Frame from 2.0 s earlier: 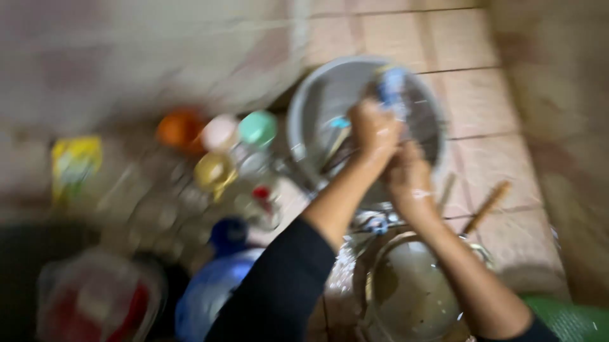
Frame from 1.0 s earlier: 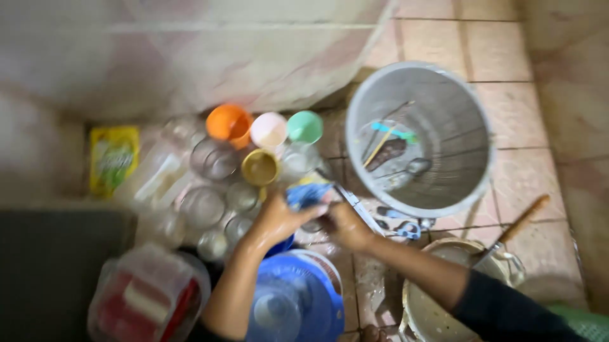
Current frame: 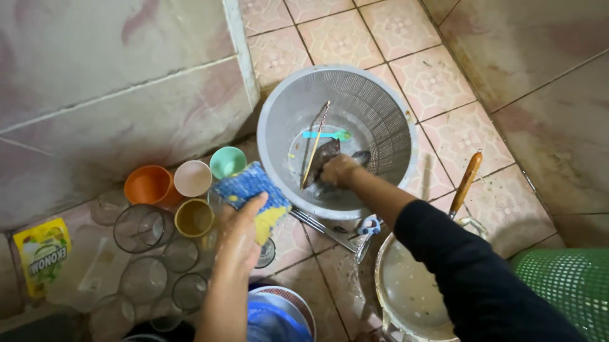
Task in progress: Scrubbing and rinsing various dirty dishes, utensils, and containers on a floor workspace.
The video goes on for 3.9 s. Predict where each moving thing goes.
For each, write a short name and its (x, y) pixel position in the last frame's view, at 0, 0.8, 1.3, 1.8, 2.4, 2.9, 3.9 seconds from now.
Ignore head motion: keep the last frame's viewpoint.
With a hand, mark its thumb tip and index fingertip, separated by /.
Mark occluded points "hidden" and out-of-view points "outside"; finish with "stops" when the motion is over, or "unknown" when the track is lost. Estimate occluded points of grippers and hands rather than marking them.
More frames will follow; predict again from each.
blue and yellow sponge: (253, 198) (309, 168) (349, 137) (366, 100) (351, 82) (343, 158) (256, 245)
metal spoon: (358, 160) (354, 115) (449, 76) (366, 108) (358, 115) (331, 177) (268, 227)
left hand: (264, 194)/(254, 177) (293, 150)/(309, 146) (328, 114)/(350, 108) (351, 77)/(358, 53) (360, 80)/(358, 70) (318, 157)/(323, 134) (242, 251)/(244, 229)
right hand: (333, 178)/(334, 178) (412, 139)/(403, 136) (454, 130)/(449, 117) (368, 140)/(365, 144) (358, 132)/(354, 135) (315, 185)/(309, 180) (329, 239)/(322, 233)

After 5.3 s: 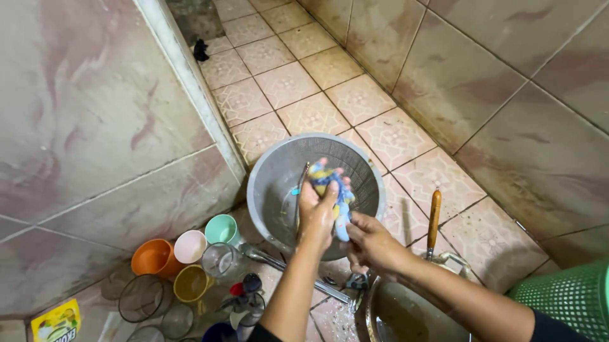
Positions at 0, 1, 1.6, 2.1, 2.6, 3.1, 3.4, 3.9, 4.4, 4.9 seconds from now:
blue and yellow sponge: (328, 184) (303, 162) (215, 310) (214, 283) (301, 228) (292, 254) (221, 233) (238, 261) (313, 272) (320, 242)
light blue handled utensil: (341, 217) (316, 205) (261, 271) (254, 280) (340, 229) (346, 254) (292, 281) hidden hidden hidden
metal spoon: (363, 256) (363, 256) (363, 256) (363, 256) (363, 256) (363, 256) (363, 256) (363, 256) (377, 224) (392, 191)
left hand: (328, 179)/(320, 160) (295, 171)/(293, 161) (203, 317)/(209, 291) (219, 258)/(227, 254) (308, 204)/(313, 195) (315, 245)/(309, 236) (236, 217)/(234, 208) (229, 229)/(232, 231) (292, 233)/(306, 248) (300, 216)/(318, 217)
right hand: (346, 221)/(341, 226) (317, 216)/(319, 230) (268, 277)/(255, 266) (281, 278)/(261, 264) (360, 230)/(349, 215) (370, 240)/(353, 230) (325, 276)/(296, 264) (310, 290)/(313, 286) (362, 251)/(371, 245) (393, 200)/(387, 200)

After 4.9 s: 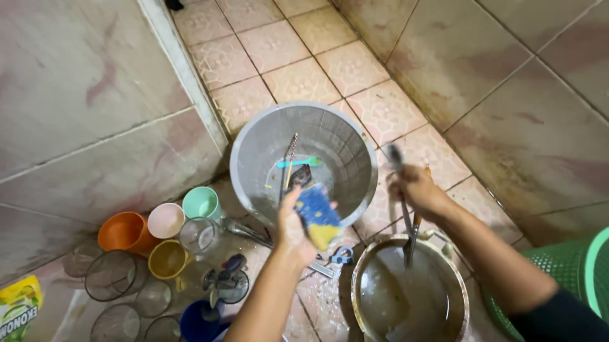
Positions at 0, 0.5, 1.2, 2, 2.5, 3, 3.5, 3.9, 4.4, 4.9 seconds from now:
blue and yellow sponge: (317, 216) (325, 159) (263, 139) (199, 232) (229, 207) (298, 207) (315, 168) (292, 140) (254, 129) (191, 203)
metal spoon: (397, 166) (342, 179) (283, 195) (238, 257) hidden hidden hidden hidden hidden hidden
grey handled peeler: (342, 256) (342, 256) (342, 256) (342, 256) (323, 240) (341, 234) (329, 171) (321, 161) (272, 155) (245, 249)
left hand: (298, 187)/(317, 190) (337, 158)/(336, 145) (263, 142)/(252, 142) (182, 218)/(197, 212) (248, 202)/(235, 184) (294, 204)/(299, 175) (295, 147)/(301, 123) (301, 137)/(301, 132) (249, 143)/(246, 143) (200, 203)/(199, 200)
right hand: (394, 175)/(388, 175) (342, 197)/(335, 189) (290, 200)/(284, 192) (246, 269)/(237, 263) (337, 249)/(335, 241) (356, 253)/(353, 244) (340, 195)/(340, 181) (319, 181)/(316, 164) (285, 176)/(291, 165) (274, 271)/(258, 250)

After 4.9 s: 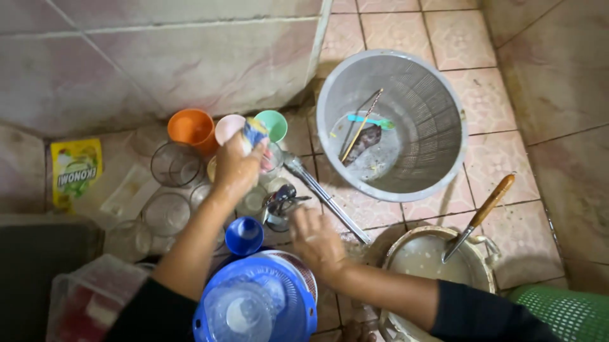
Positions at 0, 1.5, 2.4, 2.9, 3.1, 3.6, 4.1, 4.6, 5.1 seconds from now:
blue and yellow sponge: (255, 138) (124, 176) (373, 119) (433, 127) (422, 132) (418, 128) (416, 130) (401, 154) (391, 101)
turquoise plastic spoon: (370, 121) (370, 121) (437, 82) (446, 121) (441, 132) (440, 137) (439, 143) (439, 149) (412, 89)
left hand: (265, 141)/(263, 138) (128, 161)/(125, 151) (376, 126)/(376, 106) (411, 121)/(419, 105) (420, 127)/(423, 124) (405, 127)/(410, 110) (411, 128)/(415, 116) (395, 122)/(425, 131) (389, 109)/(385, 107)
right hand: (310, 233)/(301, 207) (395, 94)/(387, 91) (422, 94)/(422, 84) (429, 148)/(419, 147) (421, 160)/(412, 163) (406, 163)/(400, 176) (414, 164)/(406, 176) (420, 170)/(404, 184) (402, 120)/(397, 99)

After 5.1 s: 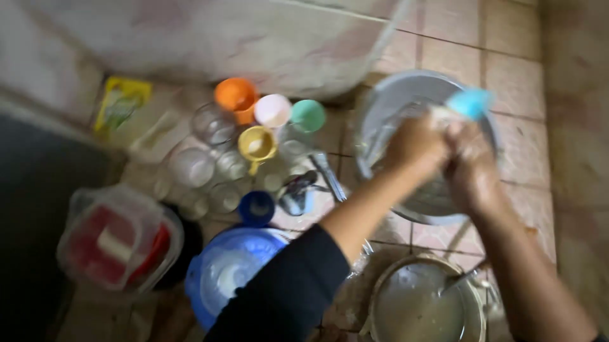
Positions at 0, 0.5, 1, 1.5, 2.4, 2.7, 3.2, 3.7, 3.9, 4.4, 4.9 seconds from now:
blue and yellow sponge: (440, 119) (321, 144) (297, 145) (324, 134) (364, 164) (376, 155) (364, 88) (295, 114) (297, 117) (255, 123) (271, 135)
turquoise plastic spoon: (466, 106) (386, 115) (347, 155) (306, 196) stops
pair of wooden chopsticks: (407, 126) (407, 126) (407, 126) (407, 126) (405, 171) (451, 109) (371, 158) (312, 193) (304, 191) (284, 187) (290, 191)
left hand: (435, 126)/(431, 124) (324, 143)/(328, 133) (283, 118)/(297, 117) (306, 105)/(331, 104) (350, 139)/(376, 133) (361, 133)/(386, 132) (353, 78)/(360, 74) (262, 73)/(310, 81) (260, 78)/(303, 83) (225, 91)/(259, 85) (245, 106)/(271, 104)
right hand: (445, 139)/(446, 118) (421, 89)/(409, 98) (307, 200)/(295, 179) (362, 176)/(361, 156) (427, 176)/(428, 171) (449, 168)/(442, 158) (383, 215)/(378, 208) (332, 205)/(328, 202) (285, 170)/(279, 146) (306, 187)/(306, 192) (297, 195)/(296, 197)

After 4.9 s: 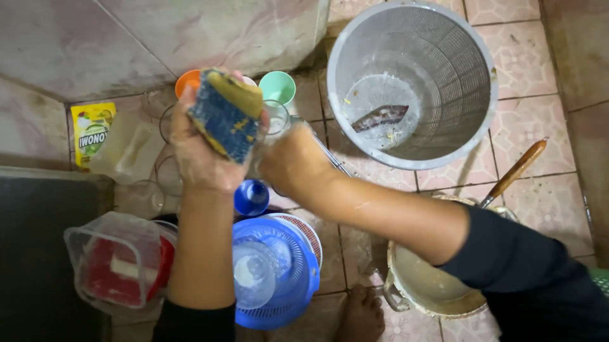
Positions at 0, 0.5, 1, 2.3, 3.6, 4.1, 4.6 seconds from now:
blue and yellow sponge: (226, 114) (235, 116) (299, 106) (395, 75) (482, 76) (482, 57) (479, 97)
dark wooden spatula: (381, 118) (381, 118) (391, 111) (414, 102) (453, 114) (445, 124) (451, 137)
left hand: (185, 89)/(213, 78) (195, 91)/(228, 77) (254, 76)/(285, 72) (419, 1)/(408, 20) (455, 71)/(465, 62) (442, 100)/(452, 100) (468, 153)/(458, 151)
right hand: (281, 169)/(282, 171) (289, 198)/(293, 190) (362, 118)/(358, 98) (416, 122)/(402, 98) (464, 95)/(473, 84) (463, 81)/(480, 56) (491, 48)/(468, 67)

